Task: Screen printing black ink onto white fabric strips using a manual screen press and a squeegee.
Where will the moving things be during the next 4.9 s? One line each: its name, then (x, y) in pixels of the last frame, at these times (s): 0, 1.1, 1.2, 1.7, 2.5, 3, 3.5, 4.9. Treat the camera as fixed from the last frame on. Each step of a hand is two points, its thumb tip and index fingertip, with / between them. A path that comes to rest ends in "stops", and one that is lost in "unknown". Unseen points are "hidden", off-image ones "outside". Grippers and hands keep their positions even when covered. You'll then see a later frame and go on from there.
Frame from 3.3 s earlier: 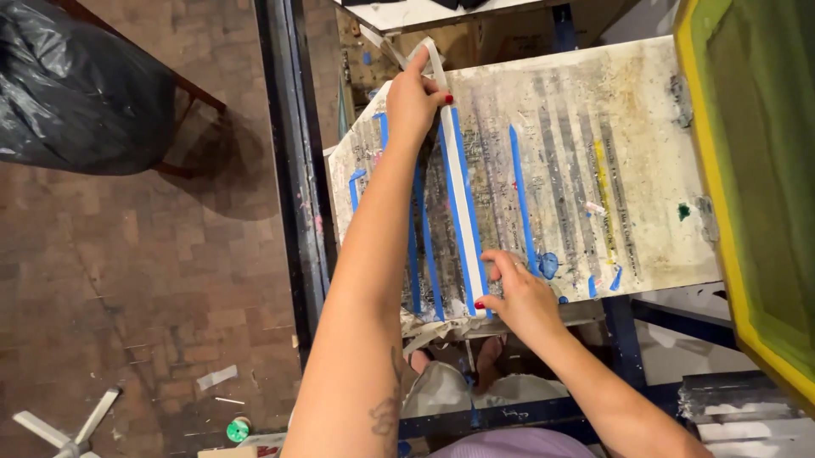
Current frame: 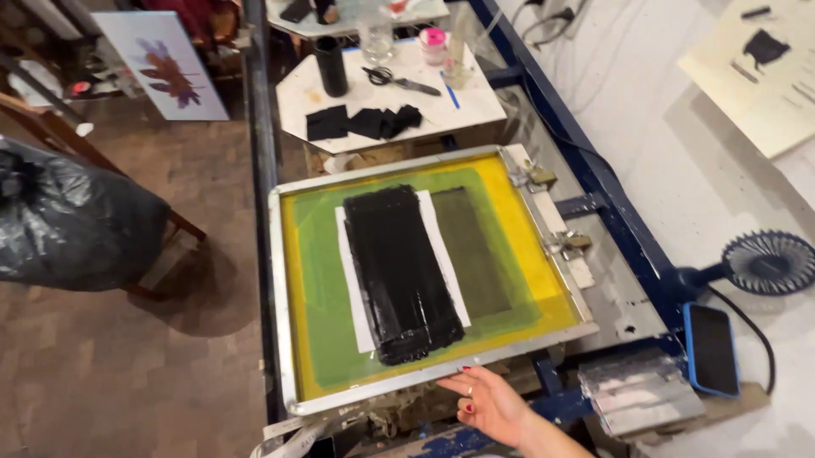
metal-handled squeegee: (641, 392) (601, 342) (542, 278) (374, 187) (389, 246) (407, 306) (394, 262) (389, 221)
right hand: (468, 369)/(449, 375) (617, 341)/(608, 331) (541, 286)/(563, 260) (379, 197)/(376, 182) (394, 257)/(398, 237) (410, 319)/(413, 295) (396, 281)/(400, 254) (394, 230)/(399, 214)

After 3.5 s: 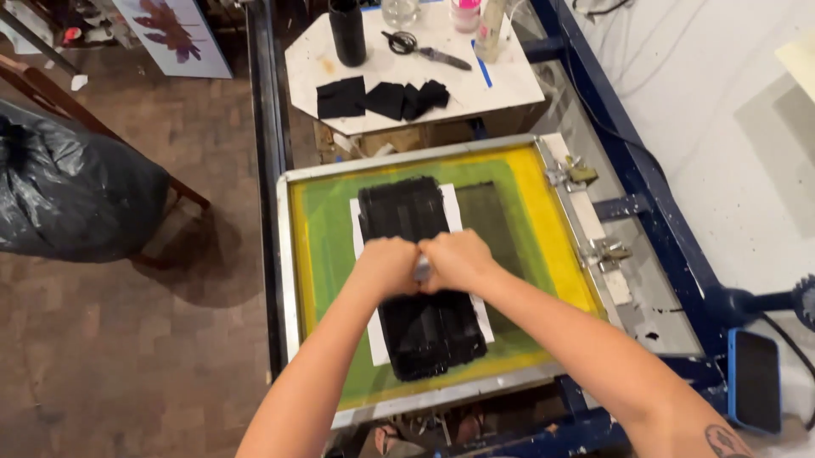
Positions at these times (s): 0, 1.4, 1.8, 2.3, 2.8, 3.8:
metal-handled squeegee: (422, 267) (415, 212) (429, 304) (437, 316) (445, 341) (467, 382)
left hand: (416, 287)/(411, 265) (405, 231)/(403, 217) (418, 319)/(416, 301) (402, 417)/(397, 413) outside/(353, 421) outside/(359, 415)
right hand: (424, 288)/(428, 257) (420, 228)/(427, 210) (433, 318)/(439, 292) (436, 327)/(447, 293) (437, 369)/(440, 336) (469, 387)/(469, 371)

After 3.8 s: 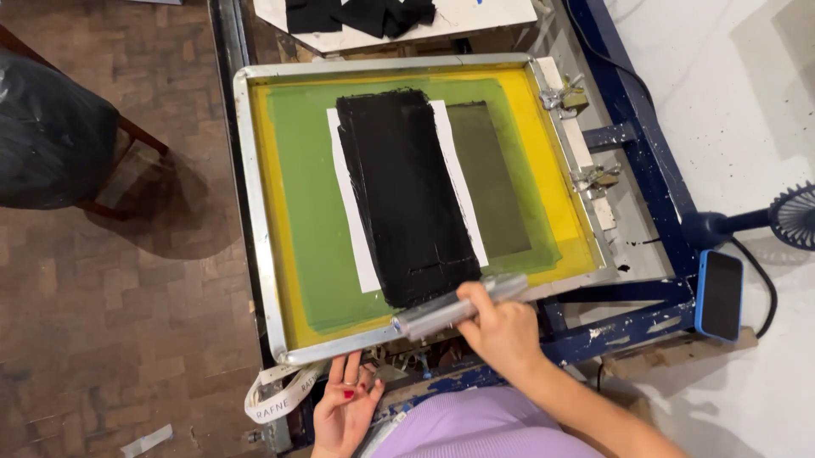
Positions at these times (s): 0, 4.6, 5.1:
yellow-green printing screen with metal frame: (420, 201) (595, 119) (595, 119)
right hand: (460, 312)/(460, 296) (461, 320)/(466, 309) (438, 316)/(442, 287)

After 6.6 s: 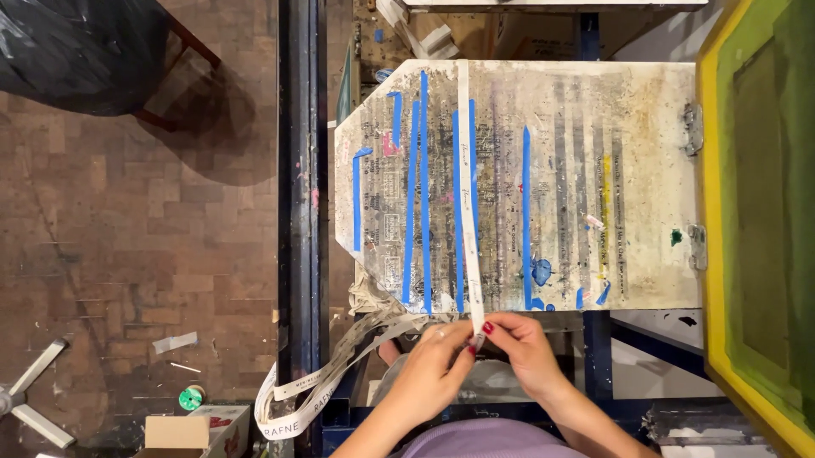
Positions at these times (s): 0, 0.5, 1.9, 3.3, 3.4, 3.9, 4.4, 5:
white fabric strip: (467, 198) (485, 191) (459, 191) (455, 193) (456, 193) (455, 190) (477, 180) (467, 185)
left hand: (471, 349)/(488, 326) (501, 329)/(542, 304) (454, 334)/(478, 325) (460, 352)/(483, 347) (459, 352)/(483, 347) (453, 310)/(449, 291) (487, 78)/(494, 34) (469, 59)/(475, 3)
right hand: (484, 328)/(473, 321) (499, 350)/(496, 346) (470, 301)/(477, 299) (470, 303)/(476, 304) (471, 303)/(476, 304) (472, 306)/(476, 299) (475, 301)/(481, 262) (477, 301)/(483, 255)

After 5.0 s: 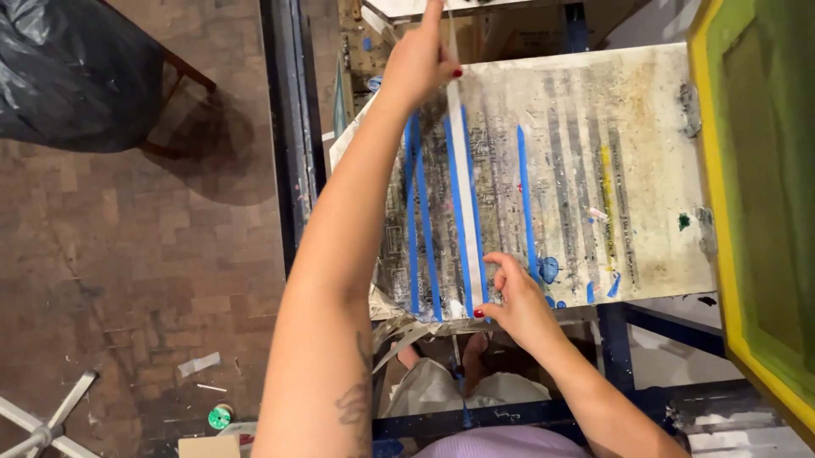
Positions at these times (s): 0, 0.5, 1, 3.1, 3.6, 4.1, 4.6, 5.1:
yellow-green printing screen with metal frame: (764, 191) (764, 191) (764, 191) (523, 250) (498, 232) stops
left hand: (452, 67)/(452, 12) (449, 78)/outside (456, 78)/(445, 66) unknown
right hand: (483, 309)/(485, 262) (483, 310)/(485, 260) (485, 309)/(479, 248) (517, 422)/(503, 419) unknown

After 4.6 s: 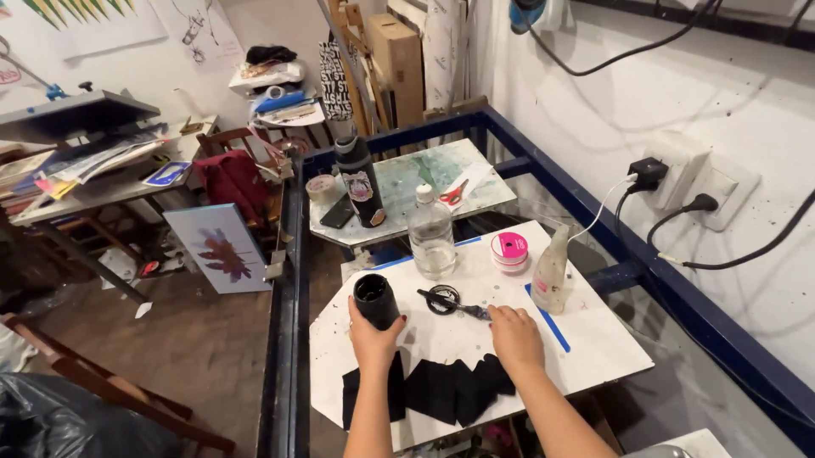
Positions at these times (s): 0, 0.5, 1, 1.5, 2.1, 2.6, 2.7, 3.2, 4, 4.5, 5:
black ink jar: (377, 303) (366, 339) outside outside outside outside outside outside outside outside outside
ink-stained palette knife: (458, 307) (469, 306) outside outside outside outside outside outside outside outside outside
left hand: (399, 318)/(349, 298) (390, 361)/(353, 327) outside outside outside outside outside outside outside stops
right hand: (497, 328)/(491, 307) (514, 340)/(502, 326) outside outside outside outside outside outside outside outside outside

